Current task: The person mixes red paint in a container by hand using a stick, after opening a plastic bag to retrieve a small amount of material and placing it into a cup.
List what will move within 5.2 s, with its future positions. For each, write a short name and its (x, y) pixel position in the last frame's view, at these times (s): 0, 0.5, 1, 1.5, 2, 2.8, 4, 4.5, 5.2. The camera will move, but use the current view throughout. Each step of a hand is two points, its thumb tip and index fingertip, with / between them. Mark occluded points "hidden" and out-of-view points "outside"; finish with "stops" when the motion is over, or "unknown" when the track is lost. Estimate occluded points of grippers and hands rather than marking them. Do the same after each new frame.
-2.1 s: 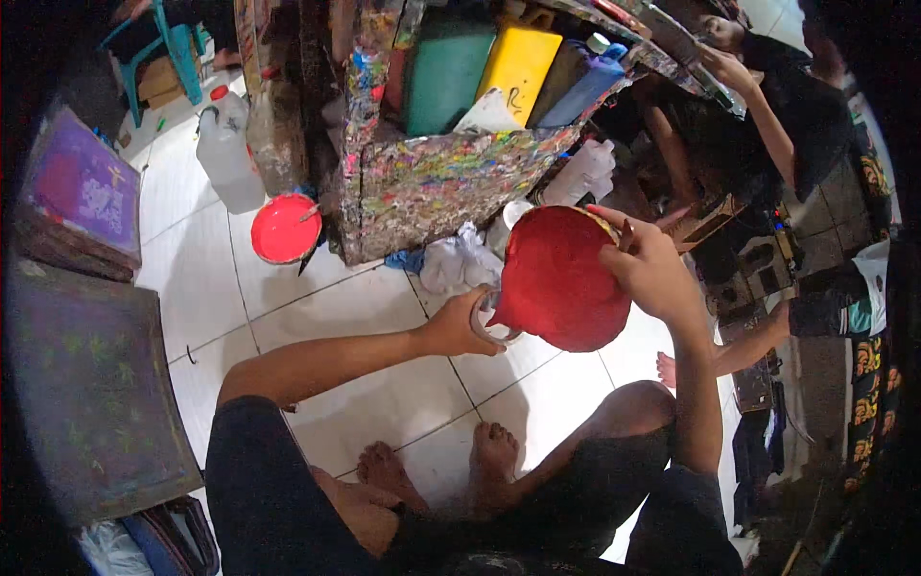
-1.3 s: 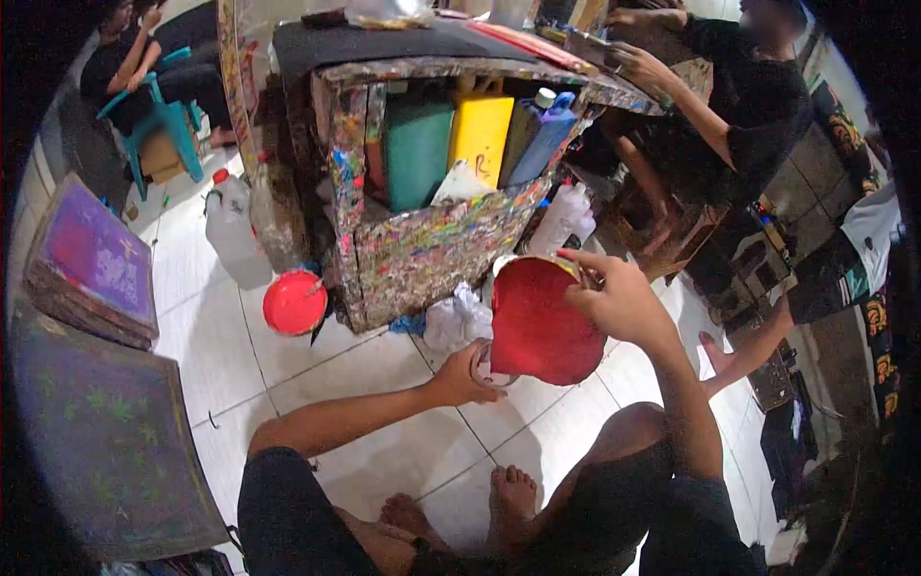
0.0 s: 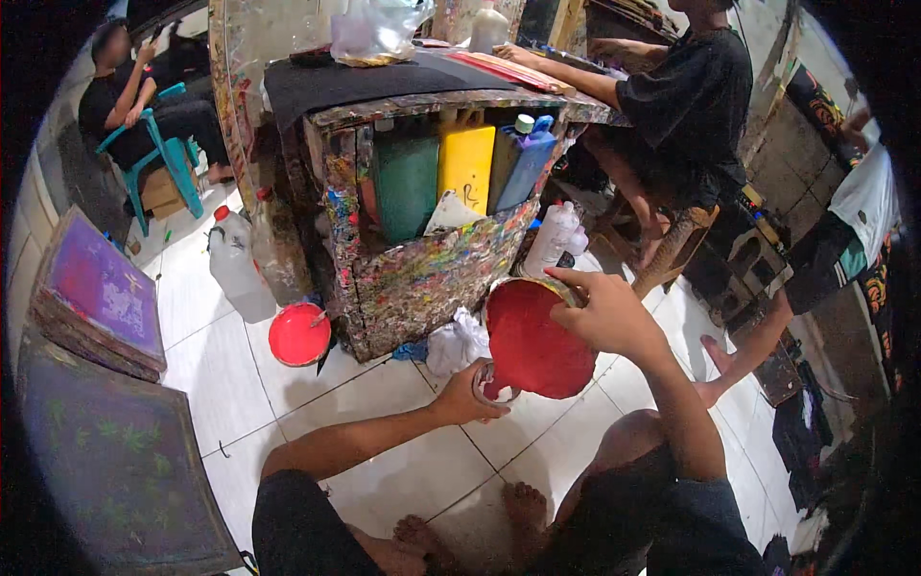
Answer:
bowl of red paint: (540, 337) (535, 337) (535, 335) (532, 336) (532, 337) (528, 337) (521, 336) stops
right hand: (558, 313)/(551, 269) (561, 311)/(552, 269) (555, 311)/(551, 271) (549, 313)/(546, 270) (555, 316)/(545, 269) (551, 317)/(541, 267) (536, 326)/(533, 271) (528, 330)/(528, 272) (526, 328)/(528, 273)

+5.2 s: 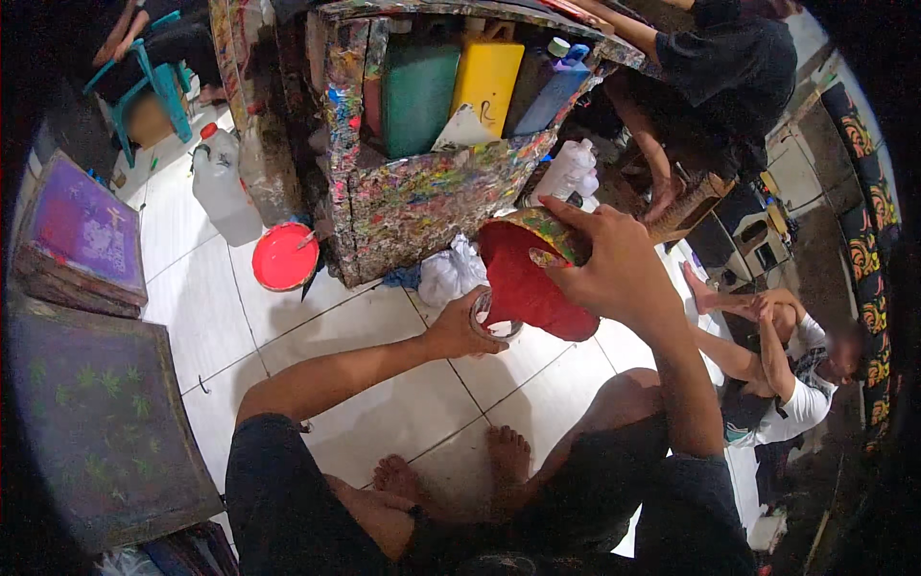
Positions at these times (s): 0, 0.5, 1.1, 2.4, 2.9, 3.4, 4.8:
right hand: (548, 263)/(555, 204) (546, 262)/(552, 203) (548, 265)/(557, 204) (551, 269)/(554, 203) (553, 272)/(554, 205) (553, 271)/(555, 205) (564, 275)/(553, 204)

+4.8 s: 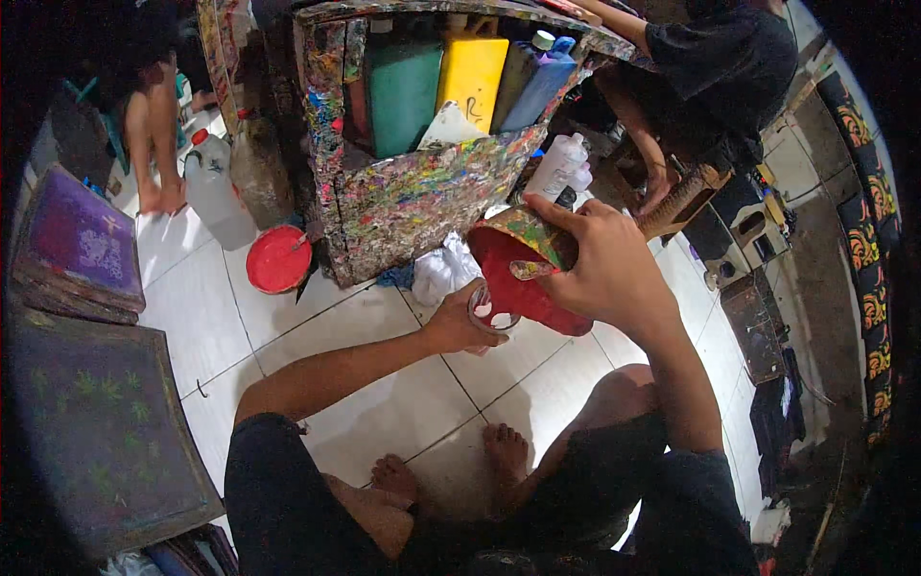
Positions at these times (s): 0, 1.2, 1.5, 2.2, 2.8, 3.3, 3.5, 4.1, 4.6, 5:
paint-stained stirring stick: (528, 269) (519, 274) (508, 271) (514, 272) (513, 271) (514, 273) (513, 273) (510, 275) (504, 275) (500, 274)
right hand: (549, 271)/(536, 199) (539, 275)/(531, 201) (534, 274)/(529, 201) (531, 276)/(531, 202) (536, 275)/(531, 203) (537, 273)/(531, 202) (537, 272)/(531, 200) (537, 274)/(528, 201) (530, 278)/(521, 202) (526, 278)/(516, 201)

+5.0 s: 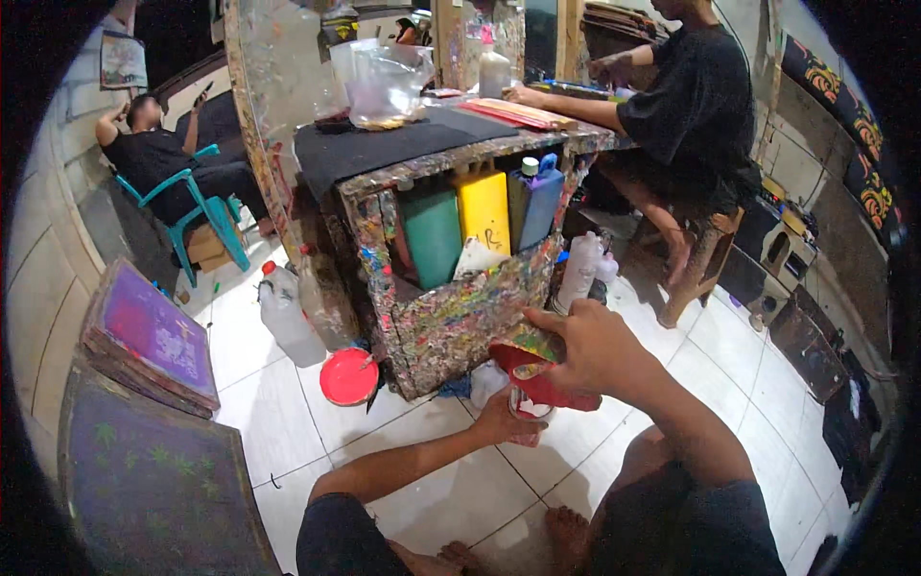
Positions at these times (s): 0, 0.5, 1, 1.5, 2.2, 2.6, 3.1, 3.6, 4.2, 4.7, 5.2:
paint-stained stirring stick: (528, 370) (531, 369) (543, 365) (540, 366) (534, 368) (535, 370) (535, 373) (534, 374) (531, 389) stops

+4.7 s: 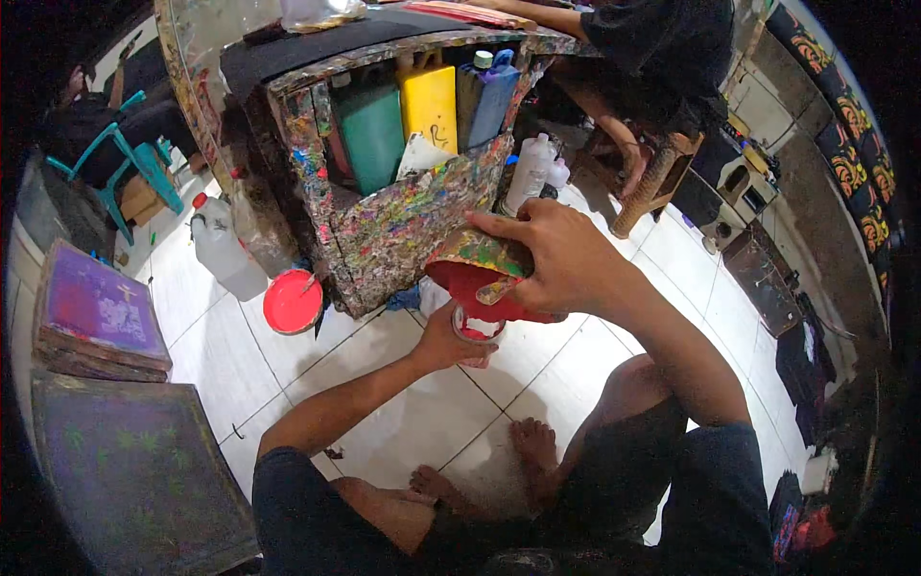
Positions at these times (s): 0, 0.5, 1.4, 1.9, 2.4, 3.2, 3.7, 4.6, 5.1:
bowl of red paint: (482, 271) (488, 272) (495, 260) (497, 251) (501, 251) (498, 253) (506, 252) stops
paint-stained stirring stick: (492, 292) (499, 290) (517, 275) (534, 271) (541, 272) (533, 270) (544, 247) (541, 254) (545, 247)
left hand: (495, 350)/(485, 309) (497, 345)/(485, 303) (498, 343)/(484, 291) (496, 339)/(482, 293) (494, 340)/(483, 289) stops
right hand: (508, 288)/(478, 218) (512, 288)/(479, 219) (526, 275)/(493, 203) (538, 271)/(504, 194) (541, 272)/(507, 191) (538, 269)/(505, 196) (540, 245)/(514, 188) (532, 252)/(508, 192) (538, 245)/(512, 187)

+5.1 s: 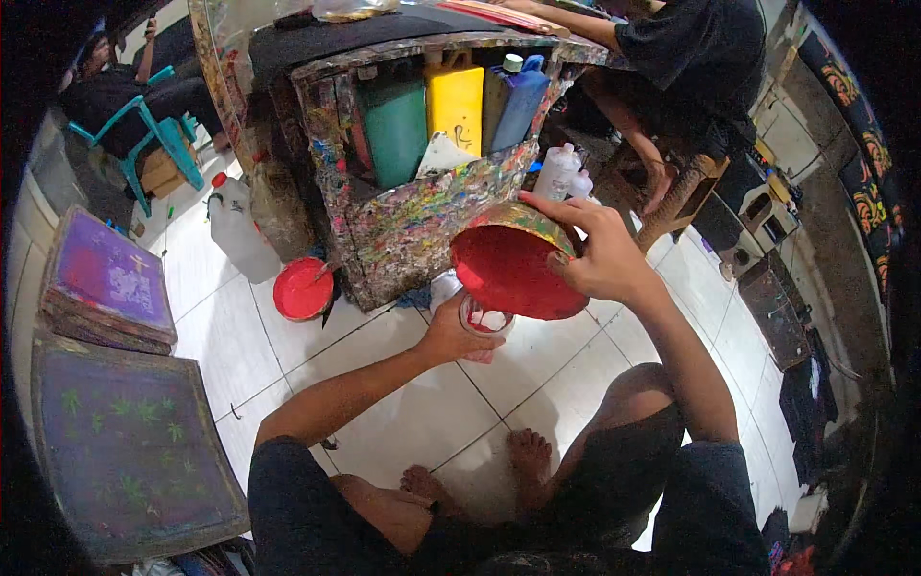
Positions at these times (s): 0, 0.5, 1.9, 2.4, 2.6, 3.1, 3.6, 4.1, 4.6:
bowl of red paint: (517, 261) (535, 258) (521, 252) (531, 233) (534, 232) (529, 280) (537, 337) (526, 358) (537, 363)
small clear plastic cup: (486, 320) (486, 318) (486, 310) (485, 308) (477, 309) (467, 339) (477, 394) (473, 411) (488, 415)
paint-stained stirring stick: (557, 261) (593, 211) hidden (604, 183) (610, 180) (604, 229) (606, 284) (580, 307) (589, 313)
left hand: (502, 344)/(489, 291) (499, 345)/(485, 290) (504, 335)/(487, 291) (503, 332)/(480, 287) (494, 337)/(473, 288) (477, 371)/(472, 318) (490, 410)/(479, 366) (488, 429)/(476, 385) (498, 438)/(481, 389)
right hand: (550, 257)/(528, 196) (571, 230)/(566, 227) (548, 229)/(538, 184) (574, 204)/(560, 190) (587, 197)/(579, 212) (578, 241)/(571, 263) (581, 304)/(571, 318) (560, 324)/(553, 333) (569, 330)/(564, 341)

